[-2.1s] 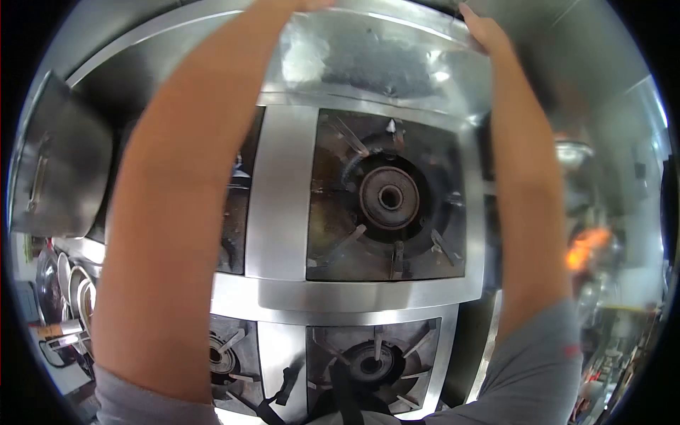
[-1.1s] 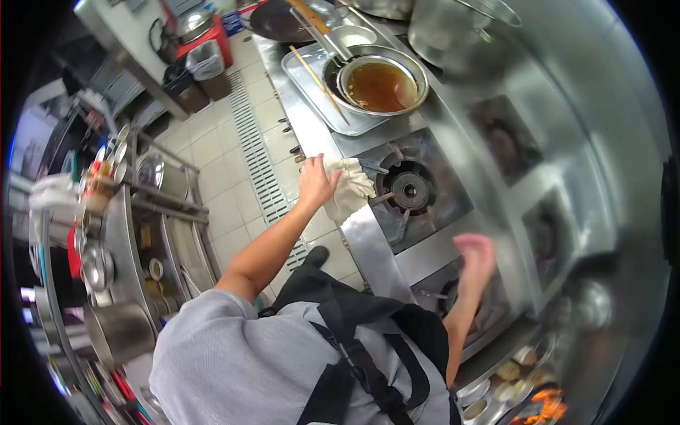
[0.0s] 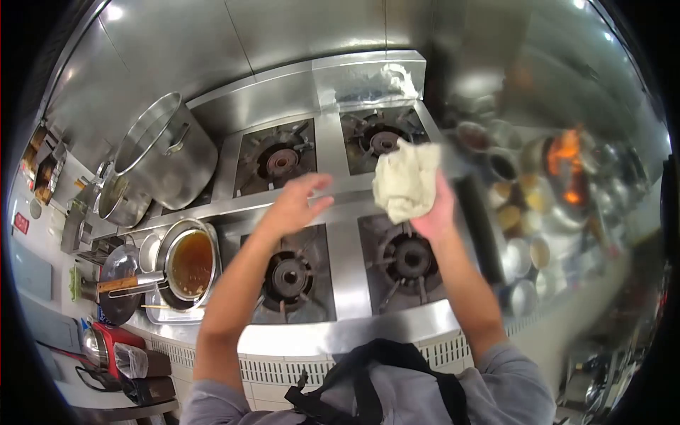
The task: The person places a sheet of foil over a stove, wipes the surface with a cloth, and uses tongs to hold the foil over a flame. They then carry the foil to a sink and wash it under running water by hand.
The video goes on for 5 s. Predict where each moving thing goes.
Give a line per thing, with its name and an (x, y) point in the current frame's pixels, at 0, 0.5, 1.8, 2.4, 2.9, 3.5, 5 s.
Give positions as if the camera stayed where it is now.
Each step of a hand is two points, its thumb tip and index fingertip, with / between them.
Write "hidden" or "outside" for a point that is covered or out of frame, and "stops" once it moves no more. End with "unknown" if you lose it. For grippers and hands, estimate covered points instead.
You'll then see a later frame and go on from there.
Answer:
cream wiping cloth: (406, 181) (368, 35) (427, 66) (341, 71) (432, 93) (339, 83) (419, 85)
left hand: (329, 201)/(328, 179) (322, 76)/(315, 60) (328, 73)/(320, 57) (326, 73)/(322, 58) (327, 72)/(321, 56) (324, 72)/(319, 59) (323, 84)/(320, 60)
right hand: (438, 165)/(407, 156) (365, 30)/(365, 36) (419, 53)/(425, 55) (334, 70)/(346, 56) (435, 81)/(438, 86) (338, 87)/(327, 81) (417, 77)/(423, 81)

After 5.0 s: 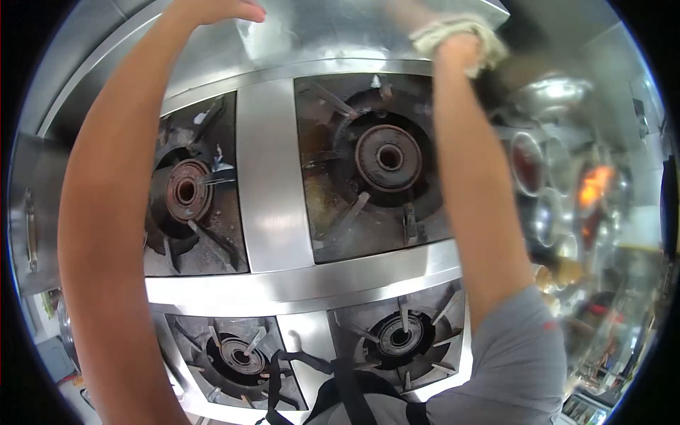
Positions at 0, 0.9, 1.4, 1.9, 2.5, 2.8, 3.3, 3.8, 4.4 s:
cream wiping cloth: (459, 37) (486, 63) (370, 12) (500, 74) (304, 403) outside outside outside (203, 406)
left hand: (255, 16)/outside (258, 15)/outside (256, 15)/outside (261, 14)/outside outside outside outside outside outside
right hand: (467, 28)/(472, 35) (497, 47)/(492, 41) (393, 0)/outside (530, 66)/(522, 68) outside outside (369, 424)/(368, 422) (382, 424)/(384, 424) outside

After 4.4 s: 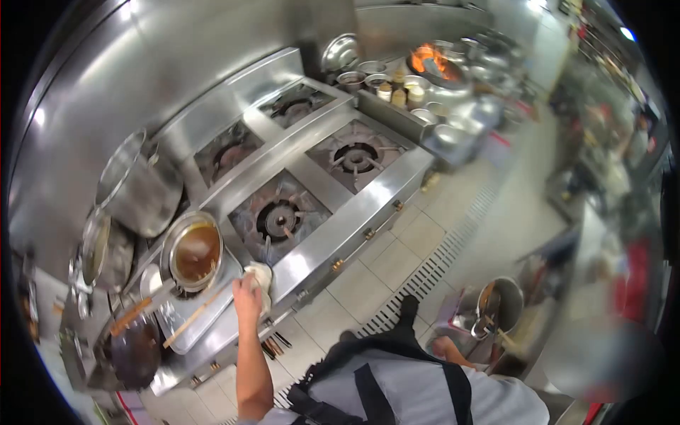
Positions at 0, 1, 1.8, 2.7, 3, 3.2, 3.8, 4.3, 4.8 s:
left hand: (262, 288)/(251, 275) (521, 352)/(527, 341) (533, 234)/(514, 228) outside outside outside (82, 383)/(83, 383) (73, 322)/(70, 316) (72, 277)/(67, 270)
right hand: (434, 341)/(433, 344) (481, 310)/(476, 308) (472, 259)/(472, 262) (396, 313)/(399, 314) (347, 336)/(349, 334) (310, 349)/(313, 352) (240, 369)/(243, 370) (218, 384)/(220, 384) (206, 422)/(207, 422)

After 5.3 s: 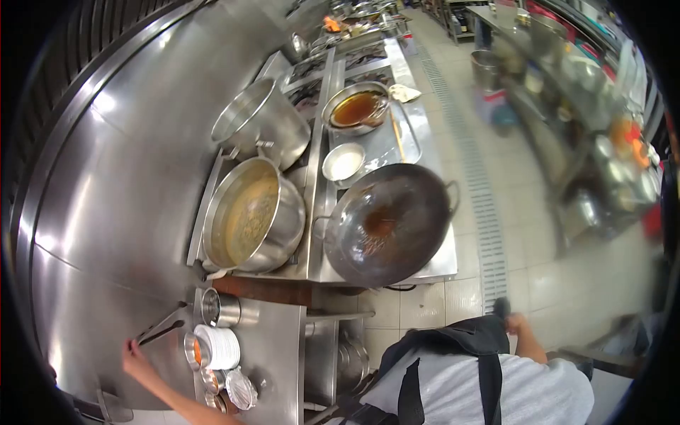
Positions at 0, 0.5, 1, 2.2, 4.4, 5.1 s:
metal tongs: (159, 326) (355, 197) (544, 151) (442, 40) (400, 36) (412, 44)
left hand: (133, 339)/(129, 337) (458, 230)/(449, 207) (549, 125)/(548, 117) (444, 22)/(441, 17) unknown
right hand: (506, 319)/(504, 322) (538, 221)/(522, 219) (547, 123)/(541, 126) (437, 23)/(438, 24) (407, 22)/(408, 23) (417, 30)/(417, 32)

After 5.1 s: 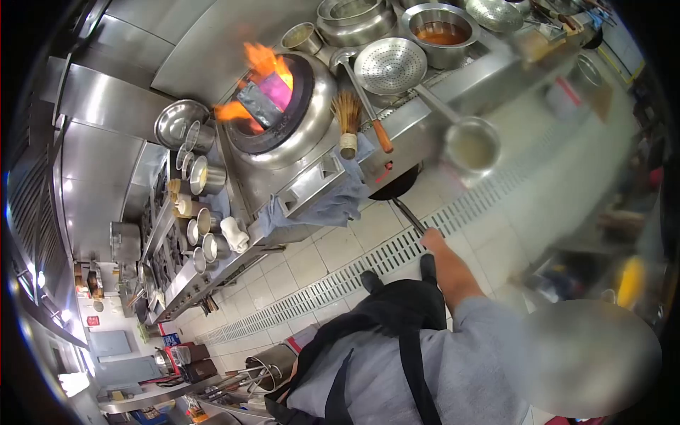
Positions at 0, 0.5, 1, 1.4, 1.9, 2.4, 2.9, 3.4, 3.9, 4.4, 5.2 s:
metal tongs: (409, 216) (397, 207) (396, 197) (430, 234) (309, 122) (273, 76) (271, 83) (268, 88) (261, 92) (253, 86) (286, 98)
rectangular foil sheet: (265, 99) (265, 99) (265, 99) (265, 99) (265, 99) (265, 99) (262, 100) (259, 97) (252, 99) (240, 88) (236, 110)
right hand: (420, 236)/(423, 233) (410, 232)/(414, 226) (408, 223)/(412, 219) (435, 258)/(441, 258) (339, 126)/(352, 139) (288, 71)/(299, 70) (283, 78)/(288, 76) (279, 83)/(294, 76) (275, 90)/(287, 86) (275, 86)/(282, 79) (293, 88)/(306, 103)

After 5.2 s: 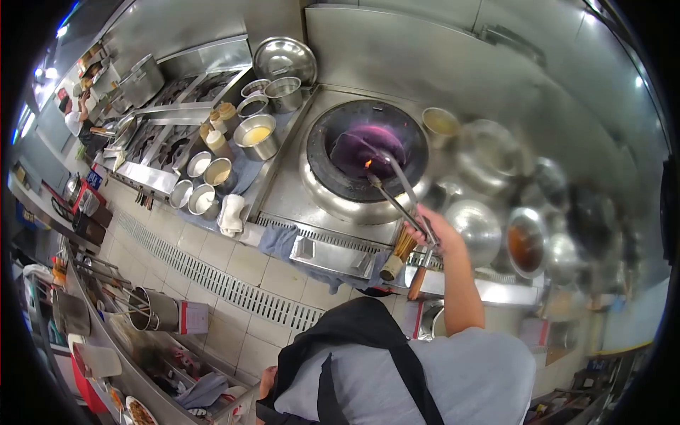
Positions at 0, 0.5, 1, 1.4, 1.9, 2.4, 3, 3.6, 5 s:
metal tongs: (403, 200) (390, 188) (378, 173) (360, 204) (365, 213) (353, 213) (353, 226) (370, 224) (352, 195)
rectangular foil sheet: (358, 153) (366, 153) (357, 137) (372, 147) (373, 154) (354, 152) (345, 167) (349, 157) (313, 147)
left hand: (278, 362)/(280, 363) (277, 344)/(277, 345) (274, 358)/(271, 354) (274, 349)/(274, 351) (272, 352)/(272, 354) (271, 358)/(272, 360) (268, 351)/(269, 354) (265, 351)/(266, 355) (269, 371)/(272, 374)
right hand: (417, 202)/(409, 222) (393, 190)/(388, 201) (379, 176)/(372, 187) (362, 224)/(356, 231) (364, 243)/(362, 253) (357, 251)/(357, 258) (359, 260)/(359, 267) (371, 244)/(361, 250) (353, 211)/(350, 223)

